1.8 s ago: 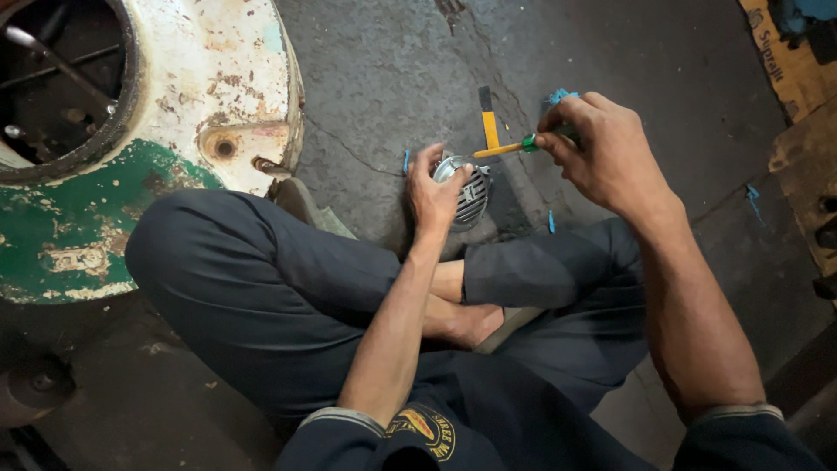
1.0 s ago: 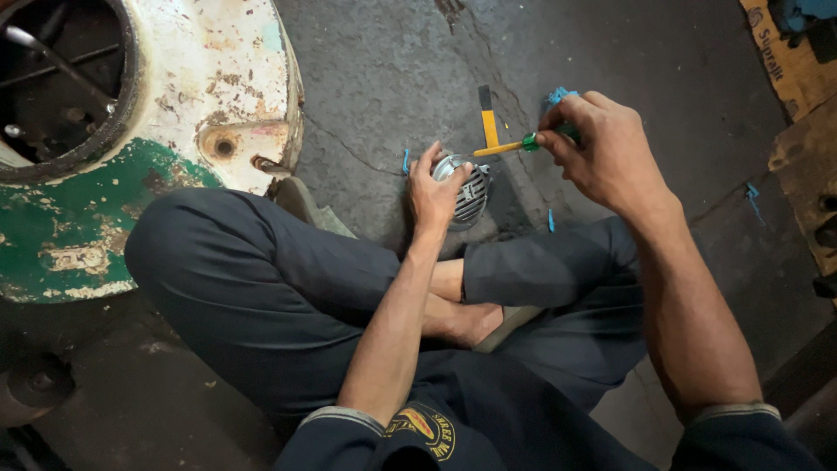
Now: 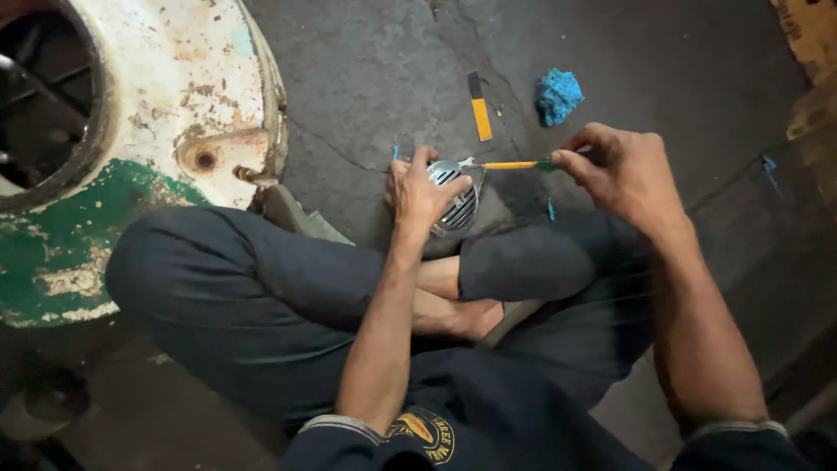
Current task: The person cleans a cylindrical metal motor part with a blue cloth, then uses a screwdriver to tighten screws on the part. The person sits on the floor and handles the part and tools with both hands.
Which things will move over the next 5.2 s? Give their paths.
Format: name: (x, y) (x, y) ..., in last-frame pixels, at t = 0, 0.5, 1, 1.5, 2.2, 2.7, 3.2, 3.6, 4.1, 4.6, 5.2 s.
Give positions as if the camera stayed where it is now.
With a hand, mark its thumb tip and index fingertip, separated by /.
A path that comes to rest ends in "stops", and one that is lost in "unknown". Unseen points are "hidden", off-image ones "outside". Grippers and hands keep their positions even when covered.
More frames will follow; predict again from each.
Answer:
green-handled screwdriver with yellow shaft: (535, 165) (535, 162) (532, 160) (532, 160) (534, 158) (524, 153) (525, 148) (521, 140) (537, 143) stops
left hand: (464, 181)/(434, 157) (467, 180)/(457, 155) stops
right hand: (555, 157)/(566, 153) (565, 137)/(568, 155) (569, 127)/(566, 149) (570, 124)/(565, 146) (572, 121)/(566, 146) (536, 136)/(567, 168) (547, 155)/(549, 139) (545, 146)/(531, 123) (560, 121)/(572, 121) (559, 120)/(571, 113) (558, 128)/(562, 116)

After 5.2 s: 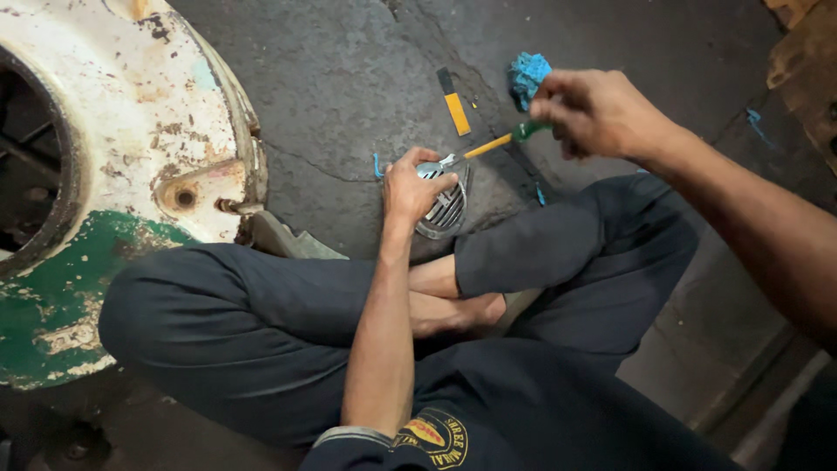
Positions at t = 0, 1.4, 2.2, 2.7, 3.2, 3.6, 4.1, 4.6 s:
green-handled screwdriver with yellow shaft: (507, 137) (512, 135) (517, 138) (515, 134) (511, 140) (514, 142) (515, 142) (532, 124)
left hand: (456, 177)/(434, 157) (455, 176)/(434, 155) (455, 177)/(434, 158) (454, 177)/(433, 158) (454, 177)/(430, 153) (455, 178)/(422, 137) (454, 177)/(417, 129) (454, 178)/(415, 130)
right hand: (530, 121)/(533, 107) (535, 132)/(536, 118) (540, 117)/(544, 116) (539, 129)/(541, 117) (532, 116)/(541, 123) (535, 118)/(543, 125) (537, 127)/(541, 129) (563, 141)/(564, 128)

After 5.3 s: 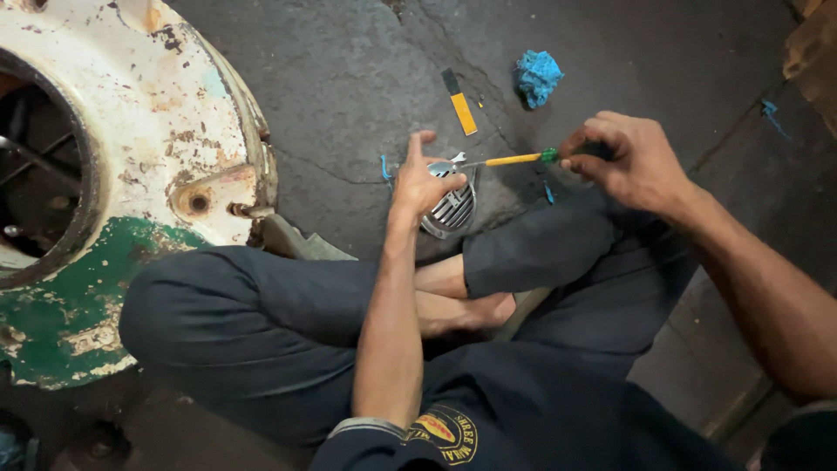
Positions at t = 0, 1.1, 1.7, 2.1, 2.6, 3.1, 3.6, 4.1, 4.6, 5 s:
round metal part with slotted grille: (449, 200) (449, 201) (449, 202) (448, 201) (448, 202) (448, 203) (446, 200) (446, 200) (438, 222) (437, 220)
green-handled screwdriver with yellow shaft: (536, 157) (527, 156) (525, 155) (525, 156) (524, 157) (524, 156) (520, 152) (517, 145) (504, 167) (504, 169)
small silver wrench: (452, 161) (453, 162) (454, 162) (454, 162) (454, 163) (454, 162) (455, 162) (455, 161) (447, 181) (445, 180)
left hand: (461, 182)/(429, 134) (462, 184)/(435, 131) (462, 185)/(435, 130) (462, 185)/(437, 136) (462, 185)/(438, 130) (463, 185)/(436, 124) (462, 186)/(439, 126) (462, 185)/(438, 129) (454, 205)/(432, 150) (453, 202)/(428, 146)
right hand: (567, 166)/(567, 154) (553, 161)/(554, 150) (548, 156)/(548, 148) (546, 153)/(550, 149) (546, 151)/(551, 147) (547, 152)/(552, 147) (543, 152)/(545, 142) (531, 127)/(536, 121) (529, 154)/(537, 145) (531, 166)/(530, 159)

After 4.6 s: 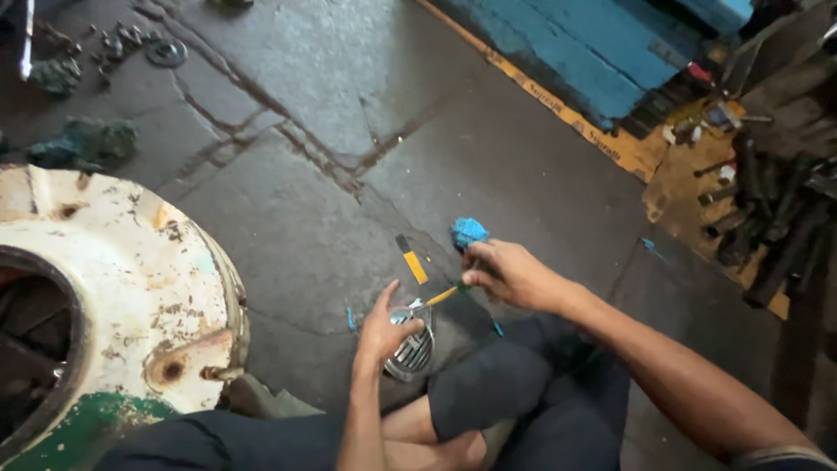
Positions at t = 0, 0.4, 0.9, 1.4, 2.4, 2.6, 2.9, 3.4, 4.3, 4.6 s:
round metal part with slotted grille: (408, 345) (406, 344) (405, 341) (405, 341) (400, 346) (401, 353) (402, 357) (398, 348) (388, 343) (389, 339)
green-handled screwdriver with yellow shaft: (452, 290) (453, 292) (453, 290) (454, 291) (500, 261) (503, 263) (509, 268) (491, 254) stops
small silver wrench: (411, 306) (409, 305) (406, 304) (407, 306) (404, 315) (403, 326) (403, 327) (401, 315) hidden hidden
left hand: (420, 327)/(393, 281) (418, 325)/(390, 278) (415, 324)/(391, 281) (415, 323)/(393, 285) (404, 351)/(394, 321) (404, 362)/(397, 336) (407, 363)/(401, 340) (397, 350)/(385, 330) (382, 337)/(370, 318) (386, 336)/(372, 311)
right hand: (468, 278)/(473, 271) (473, 287)/(470, 282) (473, 287)/(468, 280) (473, 288)/(469, 281) (523, 259)/(522, 253) (526, 260)/(523, 252) (529, 255)/(520, 246) (433, 320)/(421, 313) (420, 259)/(418, 257) (426, 231)/(427, 231)

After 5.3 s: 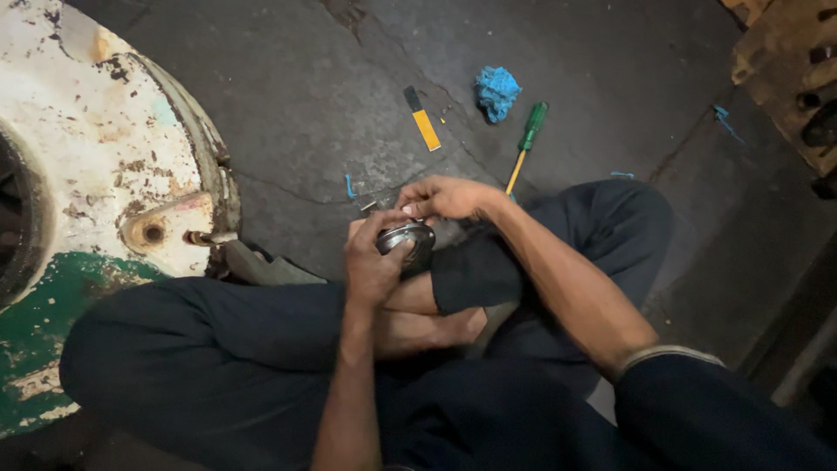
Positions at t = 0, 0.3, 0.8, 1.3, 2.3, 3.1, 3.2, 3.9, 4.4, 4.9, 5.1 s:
round metal part with slotted grille: (405, 245) (407, 243) (402, 233) (405, 234) (405, 220) (409, 226) (407, 222) stops
left hand: (411, 243)/(402, 216) (413, 243)/(405, 216) (404, 214)/(390, 190) (400, 217)/(381, 179) (370, 195)/(370, 183) (396, 220)/(380, 205) (396, 216)/(380, 204) (401, 201)/(376, 183) stops
right hand: (407, 214)/(399, 219) (422, 206)/(413, 203) (487, 166)/(482, 159) (394, 202)/(399, 191) (398, 183)/(394, 185) (385, 204)/(386, 193) (393, 188)/(391, 184) (456, 111)/(456, 103) (568, 85)/(574, 80) (534, 119)/(534, 112) (524, 114)/(525, 105)

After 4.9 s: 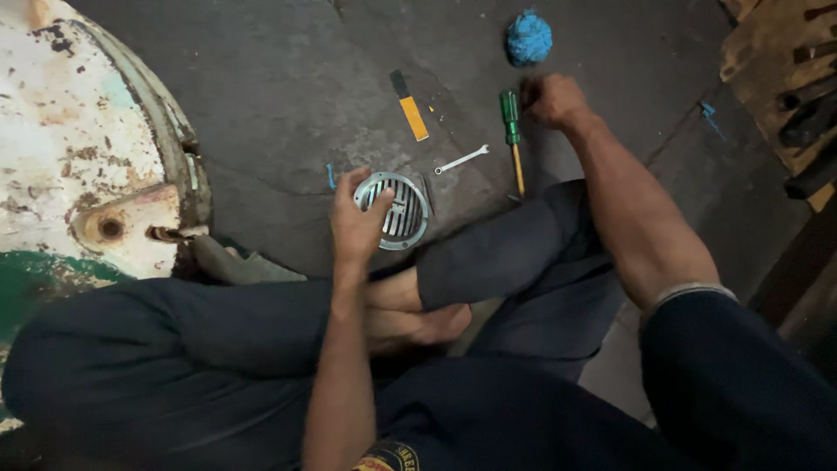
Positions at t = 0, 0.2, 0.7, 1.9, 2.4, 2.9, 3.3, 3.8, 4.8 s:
round metal part with slotted grille: (392, 209) (391, 210) (390, 210) (385, 249) (393, 253) (401, 252) (401, 251) (383, 207) (388, 198)
green-handled screwdriver with yellow shaft: (514, 144) (514, 144) (514, 144) (514, 144) (514, 144) (514, 144) (514, 144) (510, 136) (394, 208)
small silver wrench: (462, 160) (462, 160) (462, 160) (414, 241) (435, 204) (416, 201) (412, 239) (348, 153) (339, 157)
left hand: (390, 192)/(367, 172) (388, 193)/(366, 172) (388, 191)/(364, 172) (399, 251)/(389, 234) (404, 255)/(398, 242) (406, 255)/(397, 243) (406, 250)/(398, 237) (355, 187)/(354, 184) (352, 188)/(357, 176)
right hand: (530, 106)/(529, 98) (520, 101)/(521, 91) (466, 111)/(467, 105) (430, 244)/(418, 230) (443, 239)/(416, 230) (422, 242)/(411, 235) (430, 237)/(424, 227) (487, 119)/(502, 92) (424, 219)/(443, 174)

